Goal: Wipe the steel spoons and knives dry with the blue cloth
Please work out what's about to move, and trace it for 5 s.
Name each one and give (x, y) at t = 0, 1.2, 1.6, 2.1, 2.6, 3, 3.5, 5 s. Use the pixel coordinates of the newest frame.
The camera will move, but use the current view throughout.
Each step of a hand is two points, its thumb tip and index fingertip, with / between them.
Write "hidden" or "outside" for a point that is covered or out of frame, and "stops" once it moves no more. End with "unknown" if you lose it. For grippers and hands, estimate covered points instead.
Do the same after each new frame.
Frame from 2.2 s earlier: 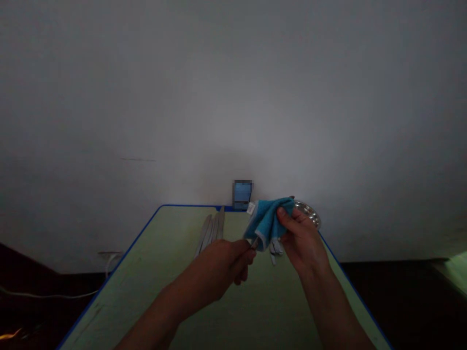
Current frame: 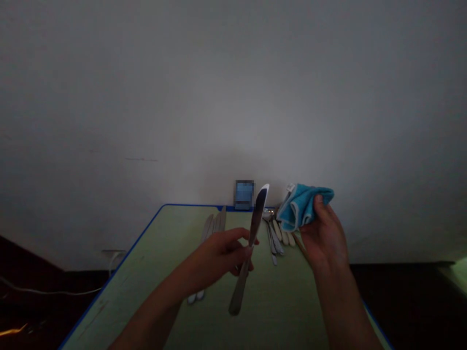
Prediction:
blue cloth: (302, 205) (256, 241) (255, 244) (254, 248) (252, 250) (252, 253) (247, 258) (247, 249)
steel table knife: (250, 247) (239, 232) (240, 233) (237, 234) (235, 231) (233, 230) (227, 225) (229, 225)
left hand: (254, 251)/(257, 248) (246, 235)/(248, 229) (243, 232)/(248, 231) (240, 233)/(242, 240) (237, 228)/(243, 231) (235, 227)/(241, 228) (231, 221)/(234, 221) (232, 223)/(235, 228)
right hand: (317, 195)/(315, 194) (253, 228)/(249, 217) (250, 230)/(247, 223) (248, 235)/(245, 230) (243, 238)/(242, 238) (242, 242)/(240, 242) (239, 248)/(237, 251) (240, 243)/(239, 238)

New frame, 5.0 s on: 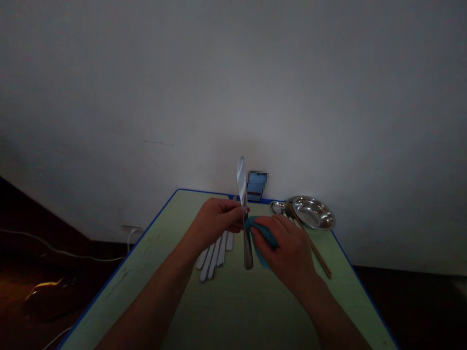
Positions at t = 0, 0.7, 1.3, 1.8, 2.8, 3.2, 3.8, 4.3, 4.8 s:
blue cloth: (263, 237) (258, 246) (255, 251) (258, 255) (267, 249) (269, 256) (267, 263) (265, 272) (264, 230)
steel table knife: (244, 212) (245, 212) (240, 207) (236, 203) (251, 208) (249, 207) (244, 200) (239, 198) (244, 207)
left hand: (248, 211)/(250, 216) (248, 210)/(248, 220) (242, 206)/(246, 209) (238, 200)/(239, 201) (254, 216)/(257, 218) (252, 214)/(255, 215) (246, 205)/(250, 205) (243, 200)/(244, 200) (246, 203)/(251, 205)
right hand: (256, 230)/(254, 226) (249, 238)/(250, 241) (248, 244)/(249, 246) (250, 248)/(251, 251) (262, 220)/(261, 223) (257, 226)/(256, 231) (255, 231)/(253, 236) (250, 243)/(247, 247) (271, 211)/(267, 204)

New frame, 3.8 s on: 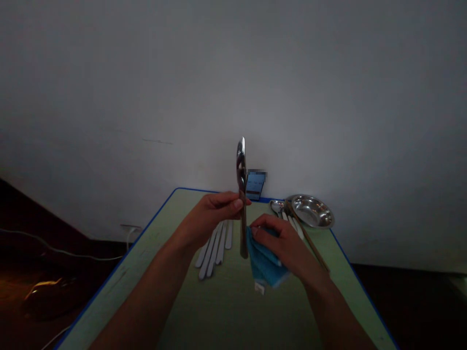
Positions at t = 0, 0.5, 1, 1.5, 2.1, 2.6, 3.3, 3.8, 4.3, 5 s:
blue cloth: (266, 261) (263, 270) (262, 229) (265, 221) (251, 233) (251, 242) (257, 232) (251, 236) (248, 239) (258, 249)
steel table knife: (242, 198) (237, 196) (242, 205) (247, 209) (250, 206) (242, 202) (242, 203) (250, 206) (252, 207) (253, 208)
left hand: (244, 203)/(248, 203) (241, 198)/(243, 198) (244, 202)/(249, 203) (250, 210)/(254, 213) (251, 212)/(252, 217) (246, 203)/(249, 203) (244, 201)/(247, 199) (252, 210)/(254, 213) stops
right hand: (253, 229)/(251, 234) (248, 241)/(245, 245) (269, 209)/(265, 202) (280, 207)/(281, 204) (262, 214)/(261, 206) (256, 220)/(253, 217) (266, 211)/(264, 209) (260, 216)/(261, 216) (257, 220)/(247, 216) (255, 222)/(253, 233)

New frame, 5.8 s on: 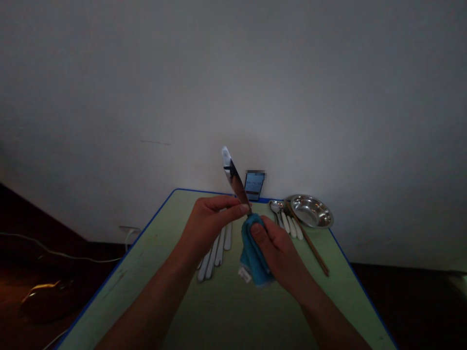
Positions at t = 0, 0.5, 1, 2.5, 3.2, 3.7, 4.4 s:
blue cloth: (255, 251) (253, 254) (252, 256) (251, 257) (249, 260) (246, 263) (243, 267)
steel table knife: (248, 206) (244, 204) (240, 201) (229, 194) (223, 190) stops
left hand: (248, 207)/(249, 207) (245, 206)/(246, 206) (240, 202)/(238, 202) (226, 193)/(226, 192) (222, 190)/(221, 189) (222, 189)/(220, 190) (227, 188)/(228, 186)
right hand: (251, 226)/(253, 240) (251, 227)/(253, 243) (249, 228)/(253, 244) (249, 232)/(251, 247) (246, 236)/(250, 251) (242, 240)/(246, 252) (239, 243)/(242, 253)

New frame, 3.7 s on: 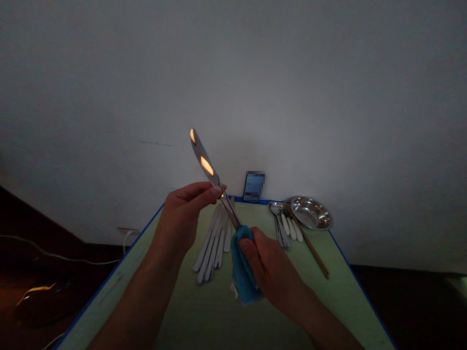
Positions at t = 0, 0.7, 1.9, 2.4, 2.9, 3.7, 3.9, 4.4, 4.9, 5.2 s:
blue cloth: (244, 266) (241, 271) (249, 261) (264, 234) (274, 223) (259, 231) (259, 232) (262, 235) (264, 235) (266, 233)
steel table knife: (222, 191) (224, 189) (229, 190) (244, 199) (260, 211) (270, 208) (272, 209) (272, 214) (274, 216) (274, 219)
left hand: (220, 191)/(219, 191) (225, 190)/(226, 187) (234, 197)/(227, 173) (250, 210)/(246, 197) (262, 224)/(267, 212) (257, 229)/(272, 227) (255, 229)/(267, 231) (252, 233)/(254, 247) (256, 234)/(256, 248) (257, 237)/(258, 252)
right hand: (241, 242)/(245, 255) (238, 245)/(240, 256) (248, 240)/(252, 254) (276, 216)/(265, 213) (295, 214)/(282, 203) (264, 220)/(259, 208) (263, 222)/(257, 215) (264, 223)/(261, 224) (269, 221)/(264, 223) (272, 219)/(267, 222)

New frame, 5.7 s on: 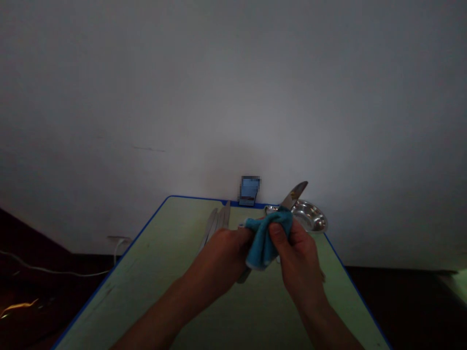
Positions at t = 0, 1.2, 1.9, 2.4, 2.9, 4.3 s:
blue cloth: (265, 238) (279, 232) (290, 226) (304, 220) (318, 216) (334, 211)
steel table knife: (271, 230) (270, 251) (266, 258) (265, 258) (269, 256) (252, 241)
left hand: (253, 248)/(256, 257) (266, 263)/(269, 264) (262, 270)/(257, 276) (260, 270)/(258, 274) (264, 265)/(261, 272) (255, 247)/(251, 240)
right hand: (271, 223)/(265, 225) (289, 218)/(278, 216) (301, 211)/(290, 211) (318, 206)/(305, 207) (337, 201)/(322, 205) (357, 201)/(343, 207)

